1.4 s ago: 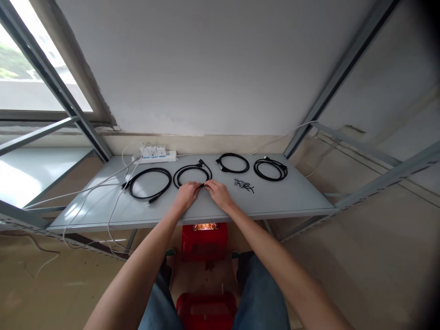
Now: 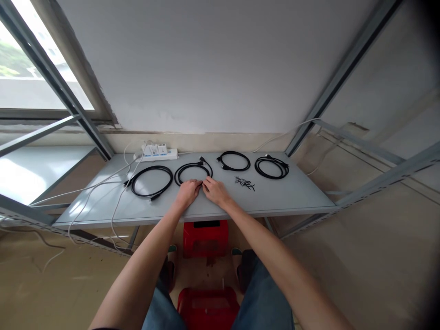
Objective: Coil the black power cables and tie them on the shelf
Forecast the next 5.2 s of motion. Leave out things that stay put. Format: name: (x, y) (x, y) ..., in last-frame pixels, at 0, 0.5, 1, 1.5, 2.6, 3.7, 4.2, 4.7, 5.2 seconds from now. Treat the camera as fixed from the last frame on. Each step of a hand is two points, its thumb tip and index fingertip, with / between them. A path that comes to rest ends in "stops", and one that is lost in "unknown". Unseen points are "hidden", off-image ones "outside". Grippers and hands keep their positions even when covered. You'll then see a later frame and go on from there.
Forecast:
left hand: (200, 186)/(202, 185) (199, 185)/(203, 184) (199, 185)/(203, 184) (199, 186)/(202, 186) (190, 176)/(189, 183) (181, 168)/(170, 157) (197, 188)/(196, 185) (203, 191)/(199, 192) (203, 191)/(203, 190)
right hand: (203, 185)/(203, 187) (204, 184)/(203, 187) (204, 183)/(202, 189) (204, 184)/(200, 189) (215, 182)/(210, 176) (213, 190)/(207, 173) (214, 187)/(210, 173) (240, 193)/(239, 182) (252, 185)/(252, 185)

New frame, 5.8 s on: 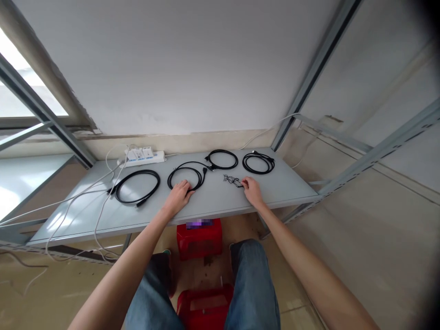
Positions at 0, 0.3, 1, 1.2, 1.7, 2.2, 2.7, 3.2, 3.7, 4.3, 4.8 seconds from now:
black twist tie: (241, 184) (241, 186) (238, 184) (238, 184) (243, 182) (202, 182) (197, 183) (191, 187) (192, 186) (198, 190) (195, 190)
left hand: (194, 191)/(192, 192) (192, 189)/(191, 192) (192, 188)/(190, 191) (192, 188)/(190, 190) (194, 189)/(190, 190) (197, 192)/(194, 187) (192, 187)/(192, 192) (189, 187)/(190, 191) (186, 185)/(185, 187) (187, 188)/(188, 189) (192, 191)/(192, 192)
right hand: (243, 182)/(241, 185) (244, 184)/(241, 185) (239, 183)/(240, 185) (239, 182)/(240, 185) (244, 180)/(245, 181) (202, 183)/(201, 175) (197, 182)/(197, 177) (190, 187)/(191, 187) (197, 185)/(197, 184) (202, 190)/(200, 190) (196, 192)/(196, 192)

